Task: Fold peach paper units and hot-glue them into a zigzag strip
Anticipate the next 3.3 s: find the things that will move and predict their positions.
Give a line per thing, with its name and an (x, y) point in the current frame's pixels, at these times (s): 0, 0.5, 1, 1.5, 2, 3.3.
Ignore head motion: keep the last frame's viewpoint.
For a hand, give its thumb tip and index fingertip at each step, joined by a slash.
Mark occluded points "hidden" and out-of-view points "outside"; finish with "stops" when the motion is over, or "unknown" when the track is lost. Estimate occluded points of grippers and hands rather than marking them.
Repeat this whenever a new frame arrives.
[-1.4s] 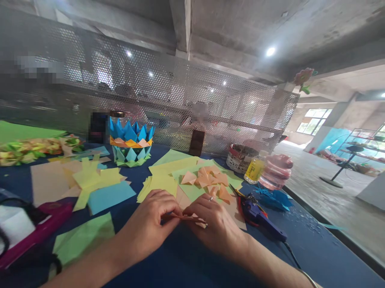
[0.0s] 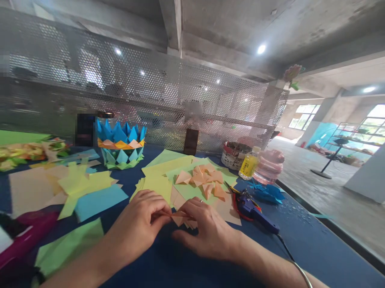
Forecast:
peach zigzag paper strip: (173, 215) (175, 218) (178, 217) (170, 207) (170, 207) (168, 202)
dark blue hot glue gun: (251, 209) (251, 209) (251, 209) (246, 205) (250, 206) (228, 189)
left hand: (168, 212)/(168, 221) (169, 215)/(168, 224) (172, 214)/(169, 219) (165, 208)/(161, 212) (170, 205)/(174, 209) (159, 199)/(164, 210)
right hand: (177, 233)/(181, 225) (183, 221)/(183, 226) (177, 229)/(179, 214) (239, 195)/(240, 200) (253, 214)/(252, 205) (218, 200)/(215, 196)

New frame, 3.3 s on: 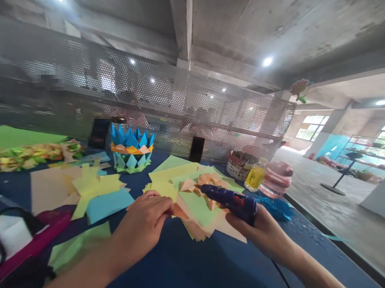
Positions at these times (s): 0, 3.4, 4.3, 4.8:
dark blue hot glue gun: (233, 201) (218, 240) stops

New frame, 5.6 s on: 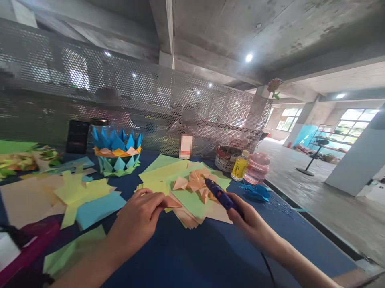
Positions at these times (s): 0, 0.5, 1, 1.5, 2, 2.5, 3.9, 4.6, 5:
dark blue hot glue gun: (221, 197) (212, 189) (207, 217) (206, 220) (206, 218) (207, 217) (260, 215) (266, 219) (270, 221)
left hand: (162, 201)/(165, 210) (161, 199)/(165, 207) (162, 202)/(170, 211) (161, 206)/(173, 214) (161, 207)/(175, 214) (160, 204)/(177, 208) (160, 201)/(170, 203) (162, 201)/(162, 211) (160, 201)/(161, 211)
right hand: (225, 208)/(219, 197) (209, 199)/(206, 203) (207, 229)/(204, 228) (206, 232)/(207, 231) (206, 230)/(206, 231) (206, 228)/(207, 230) (264, 225)/(265, 220) (236, 201)/(229, 200) (211, 196)/(203, 198)

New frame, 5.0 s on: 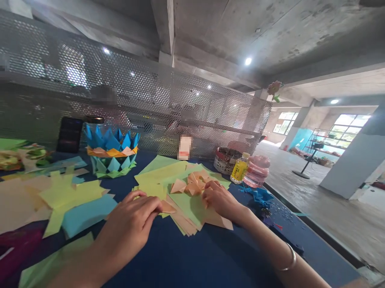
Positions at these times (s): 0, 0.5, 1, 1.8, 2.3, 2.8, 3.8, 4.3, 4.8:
peach zigzag paper strip: (164, 207) (166, 209) (166, 210) (167, 209) (167, 214) (170, 222) stops
folded peach paper unit: (205, 194) (199, 199) (202, 200) (196, 205) (187, 213) (184, 222) (182, 223) (182, 224) (186, 226)
left hand: (156, 206)/(157, 217) (159, 208)/(159, 218) (159, 209)/(160, 218) (160, 208)/(162, 217) (163, 214)/(162, 224) (172, 220)/(169, 230) (168, 222)/(166, 231) (170, 222)/(166, 233) (171, 224)/(176, 212)
right hand: (210, 199)/(202, 202) (203, 192)/(201, 198) (203, 192)/(198, 196) (194, 203)/(194, 203) (189, 209)/(192, 198) (186, 222)/(187, 207) (183, 223)/(184, 210) (184, 224)/(182, 206) (189, 228)/(184, 208)

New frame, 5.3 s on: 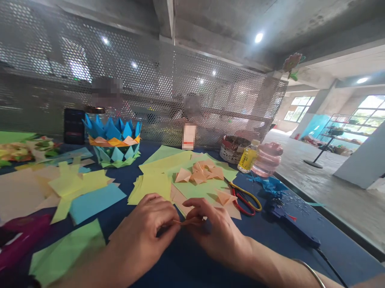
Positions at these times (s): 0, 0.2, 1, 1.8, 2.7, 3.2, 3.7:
peach zigzag paper strip: (179, 223) (179, 226) (176, 227) (174, 216) (168, 217) (167, 217) (159, 218)
left hand: (177, 217)/(174, 233) (176, 220)/(172, 237) (175, 219)/(174, 233) (168, 210)/(169, 219) (173, 214)/(185, 223) (173, 217)/(193, 216) (181, 218)/(188, 222)
right hand: (191, 227)/(183, 207) (189, 227)/(183, 205) (188, 231)/(180, 212) (190, 219)/(188, 200) (203, 218)/(196, 219) (200, 221)/(190, 214) (210, 217)/(202, 211)

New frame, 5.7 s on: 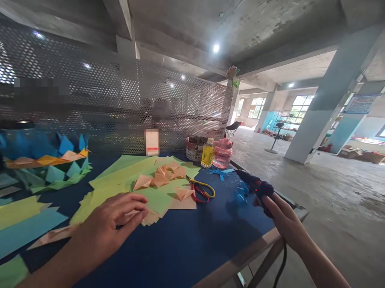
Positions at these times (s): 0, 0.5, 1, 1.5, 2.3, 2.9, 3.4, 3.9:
peach zigzag paper strip: (78, 230) (95, 228) (77, 237) (92, 227) (82, 225) (89, 228) (83, 219) (83, 220)
dark blue hot glue gun: (257, 186) (253, 180) (244, 159) (190, 180) (163, 184) (160, 190) (159, 198) hidden
left hand: (150, 211)/(149, 214) (167, 230)/(168, 233) (113, 231)/(118, 230) (116, 217)/(124, 218) (124, 219)/(126, 221) (124, 225)/(117, 230) (117, 206)/(118, 212) (118, 207)/(121, 212)
right hand: (261, 195)/(252, 193) (255, 184)/(248, 188) (245, 158)/(240, 162) (182, 194)/(189, 197) (154, 195)/(169, 204) (151, 201)/(159, 205) (154, 209)/(152, 206) unknown

